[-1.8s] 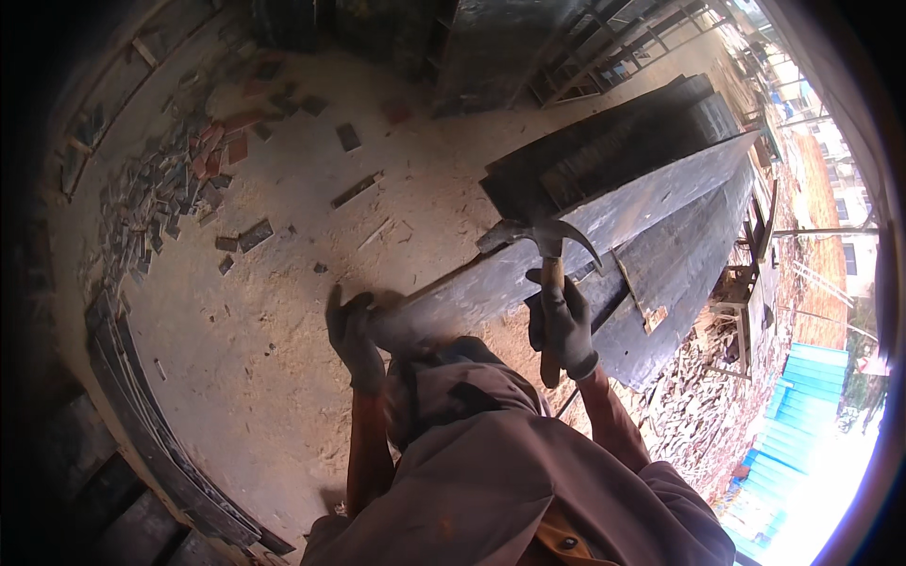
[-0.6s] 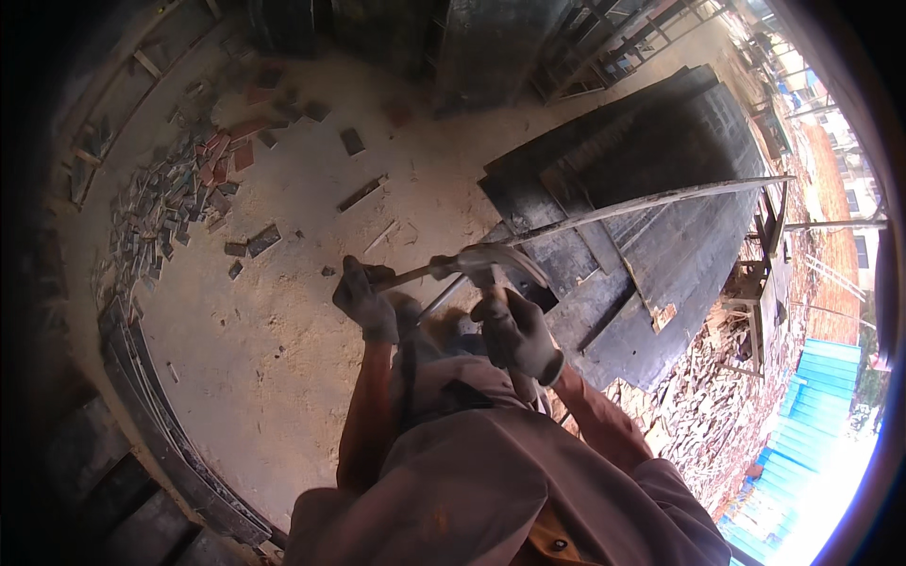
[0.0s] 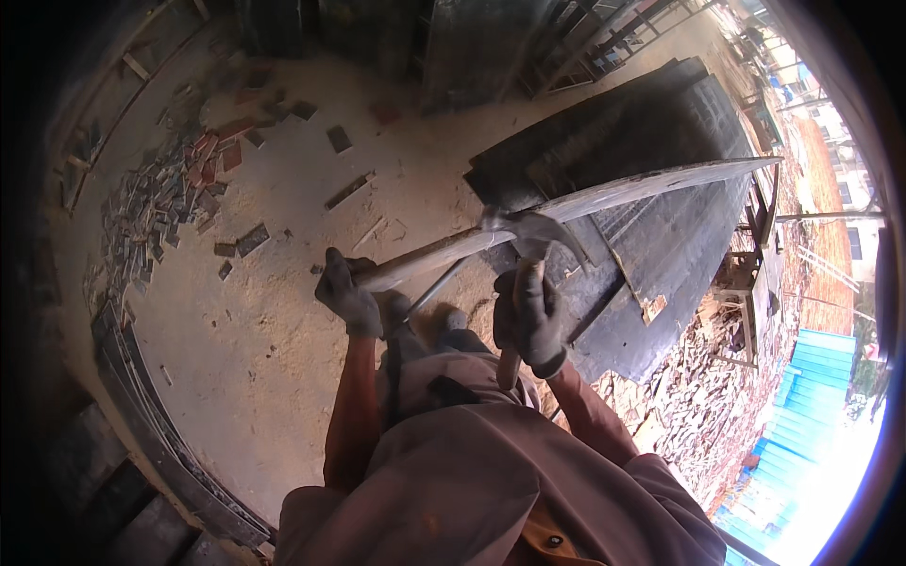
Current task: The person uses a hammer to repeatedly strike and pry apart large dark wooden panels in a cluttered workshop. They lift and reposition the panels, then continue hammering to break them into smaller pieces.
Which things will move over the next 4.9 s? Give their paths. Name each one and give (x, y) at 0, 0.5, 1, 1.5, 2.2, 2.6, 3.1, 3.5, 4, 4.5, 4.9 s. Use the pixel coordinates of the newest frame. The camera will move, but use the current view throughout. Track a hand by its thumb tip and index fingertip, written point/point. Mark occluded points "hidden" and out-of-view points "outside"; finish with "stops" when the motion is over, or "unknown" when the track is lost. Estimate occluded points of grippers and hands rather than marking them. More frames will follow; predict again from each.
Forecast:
claw hammer with wooden handle: (525, 276) (534, 276) (569, 246) (438, 269) (593, 224) (582, 233) (581, 246) (681, 205) (617, 247) (721, 223) (750, 255)
long narrow dark wooden panel: (563, 209) (570, 207) (540, 213) (555, 200) (589, 203) (631, 201) (670, 195) (663, 197) (684, 211) (680, 207) (663, 232)
left hand: (330, 252)/(354, 268) (327, 250)/(348, 267) (315, 258)/(344, 257) (300, 263)/(336, 243) (347, 263)/(358, 246) (359, 285)/(358, 277) (480, 280)/(473, 242) (397, 341)/(380, 333) (541, 260)/(534, 244) (538, 251)/(531, 239) (557, 252)/(550, 240)
right hand: (520, 274)/(494, 295) (539, 274)/(511, 286) (542, 249)/(540, 232) (441, 286)/(445, 273) (588, 237)/(582, 221) (584, 242)/(585, 233) (581, 251)/(569, 230) (681, 218)/(681, 206) (616, 255)/(618, 235) (722, 233)/(722, 217) (747, 250)/(749, 244)

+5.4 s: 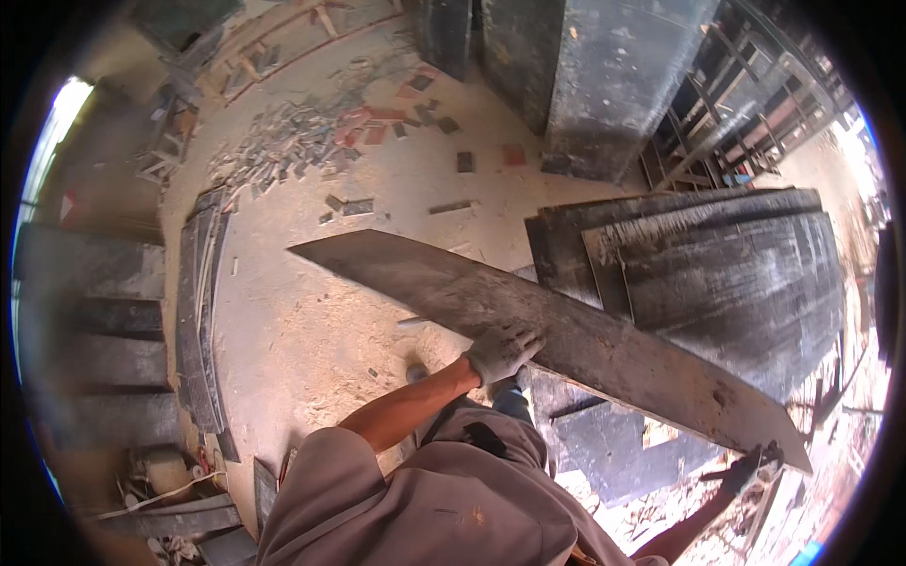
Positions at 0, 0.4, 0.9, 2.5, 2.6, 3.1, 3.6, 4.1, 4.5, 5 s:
claw hammer with wooden handle: (746, 467) (723, 519) (557, 490) (380, 310) (377, 311) (425, 331) (460, 131) (512, 18) (508, 35) (508, 19)
long narrow dark wooden panel: (573, 337) (579, 360) (559, 315) (481, 166) (480, 171) (535, 125) outside outside outside outside
left hand: (523, 356)/(541, 340) (465, 352)/(482, 335) (464, 356)/(477, 336) (378, 76)/(378, 81) (381, 75)/(386, 79) (386, 64)/(394, 66) outside outside outside outside
right hand: (764, 449)/(758, 448) (745, 503)/(747, 492) (577, 453)/(642, 459) (403, 315)/(418, 306) (401, 312)/(413, 304) (453, 318)/(471, 324) (489, 124)/(490, 125) (523, 5)/(537, 10) (530, 14)/(557, 16) (510, 13)/(528, 11)

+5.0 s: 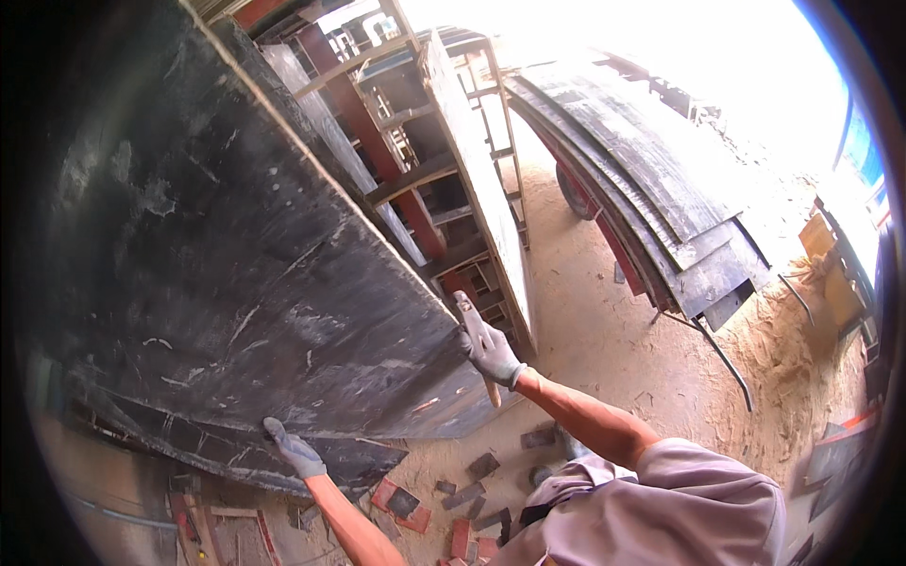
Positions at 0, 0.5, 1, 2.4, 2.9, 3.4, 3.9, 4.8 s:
claw hammer with wooden handle: (477, 340) (484, 312) (427, 309) outside (610, 498) (499, 377) (453, 338) (475, 382)
long narrow dark wooden panel: (248, 283) (328, 292) (304, 325) (334, 344) (332, 340) (350, 341) (354, 327) (372, 365)
left hand: (264, 429)/(266, 415) (311, 442)/(293, 431) (311, 415)/(304, 407) (412, 423)/(417, 426) (447, 436)/(434, 433) (329, 417)/(317, 423) (330, 405)/(316, 417) (348, 408)/(338, 416)
right hand: (465, 336)/(464, 314) (485, 277)/(476, 265) (407, 274)/(410, 272) (586, 555)/(581, 563) (600, 501)/(605, 492) (500, 387)/(502, 381) (453, 345)/(458, 347) (476, 392)/(484, 392)

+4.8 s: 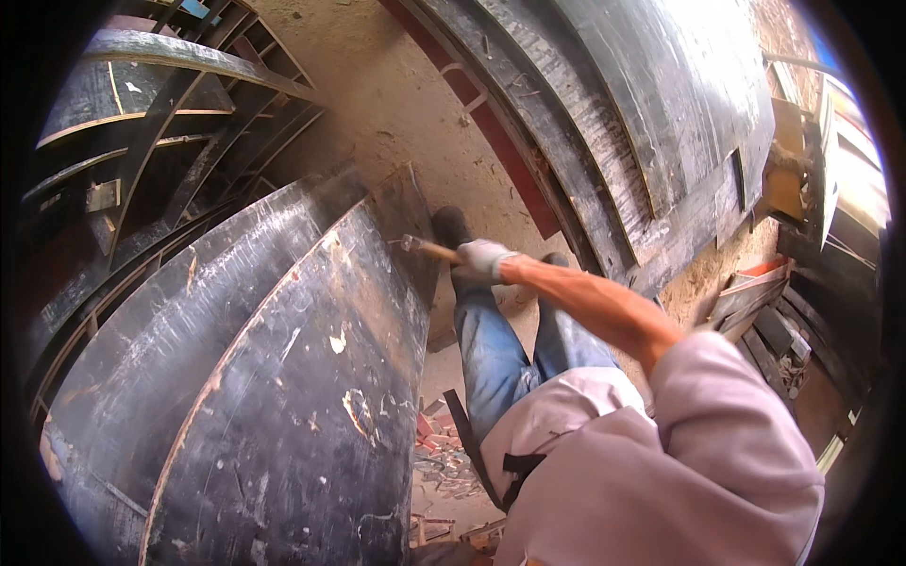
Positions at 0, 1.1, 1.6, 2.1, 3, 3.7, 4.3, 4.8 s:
claw hammer with wooden handle: (442, 253) (713, 309) (701, 287) (681, 225) (741, 340) (742, 355) (742, 332) (766, 321)
wide dark wooden panel with white streaks: (672, 78) (672, 78) outside outside hidden outside outside outside
left hand: (383, 524)/(370, 520) (685, 315)/(685, 296) (617, 154)/(619, 156) (658, 152)/(649, 155) outside outside outside outside/(577, 11)
right hand: (457, 274)/(464, 263) (703, 312)/(702, 308) (695, 277)/(689, 269) (676, 210)/(668, 215) (741, 309)/(736, 314) (741, 323)/(735, 331) (721, 280)/(707, 282) (732, 253)/(722, 257)

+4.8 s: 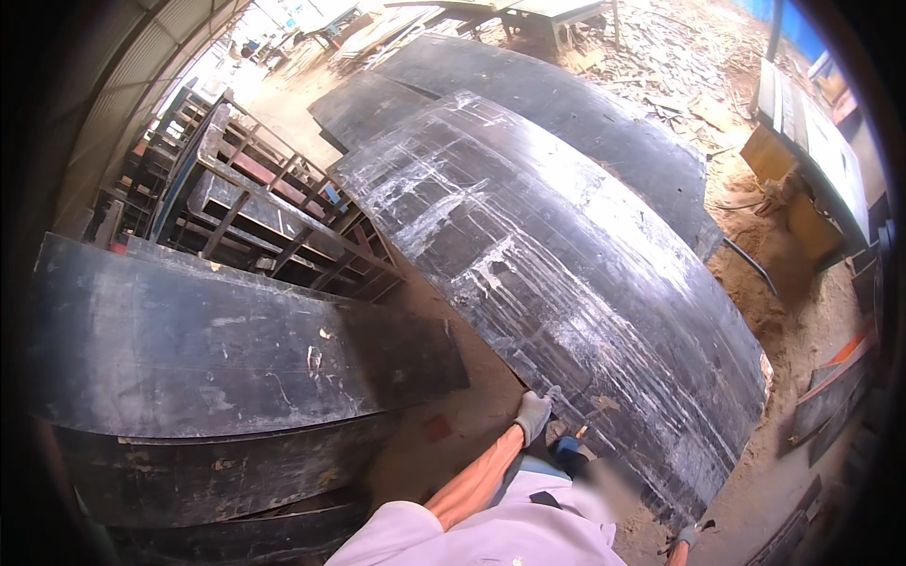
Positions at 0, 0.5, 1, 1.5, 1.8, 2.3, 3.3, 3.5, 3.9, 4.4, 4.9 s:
claw hammer with wooden handle: (688, 535) (737, 494) (556, 391) (542, 324) (527, 355) (439, 230) (439, 232) (428, 247) (444, 245) (461, 231) (448, 250)
wide dark wooden panel with white streaks: (559, 276) (542, 259) (543, 244) (548, 241) (487, 198) (545, 232) (574, 244) (570, 255) (594, 242) stops
left hand: (555, 390)/(547, 394) (568, 375)/(573, 378) (373, 280)/(379, 284) (345, 234)/(365, 246) (355, 225)/(354, 223) (424, 207)/(435, 216) (450, 210)/(461, 218) (455, 210)/(459, 220) (469, 223)/(479, 224) (467, 216)/(475, 218) (461, 220)/(469, 221)
right hand: (668, 492)/(661, 494) (738, 486)/(729, 493) (545, 385)/(547, 392) (534, 314)/(533, 325) (519, 342)/(518, 349) (437, 222)/(437, 231) (428, 228)/(436, 236) (422, 241)/(431, 247) (434, 233)/(443, 240) (447, 221)/(464, 228) (447, 238)/(452, 242)

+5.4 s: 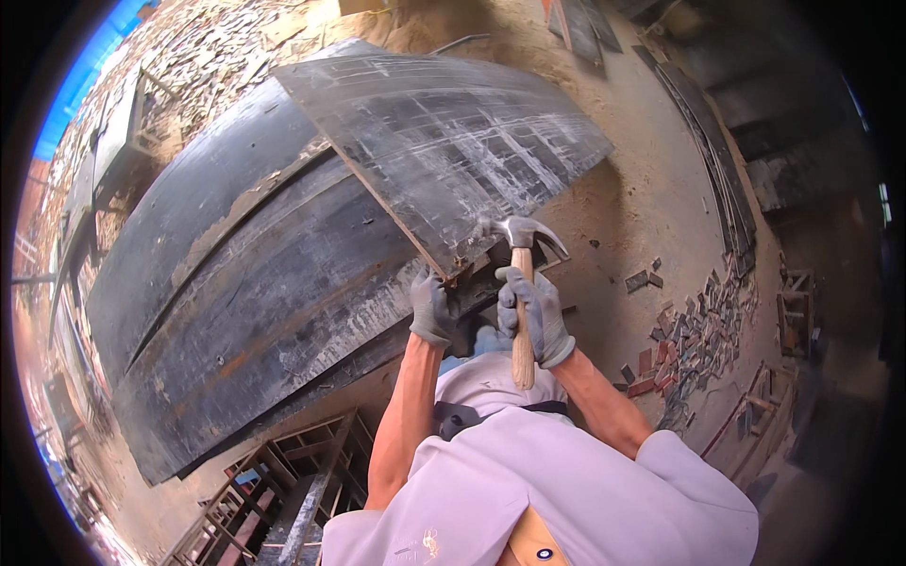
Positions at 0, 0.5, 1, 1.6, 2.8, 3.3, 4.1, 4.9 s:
claw hammer with wooden handle: (522, 283) (503, 314) (578, 263) (570, 220) (558, 247) (555, 242) (566, 244) (604, 269)
wide dark wooden panel with white streaks: (446, 144) (466, 148) (486, 142) (493, 137) (484, 143) (490, 136) (496, 136) (518, 122)
left hand: (445, 264)/(451, 247) (470, 277)/(479, 259) (480, 277)/(484, 262) (495, 271)/(496, 256) (492, 267)/(493, 253) (479, 261)/(486, 247) (498, 251)/(495, 238) (483, 238)/(490, 230)
right hand: (508, 275)/(495, 280) (509, 304)/(493, 316) (564, 252)/(552, 268) (560, 220)/(562, 232) (555, 254)/(556, 248) (549, 250)/(554, 240) (553, 243)/(557, 246) (592, 261)/(589, 271)

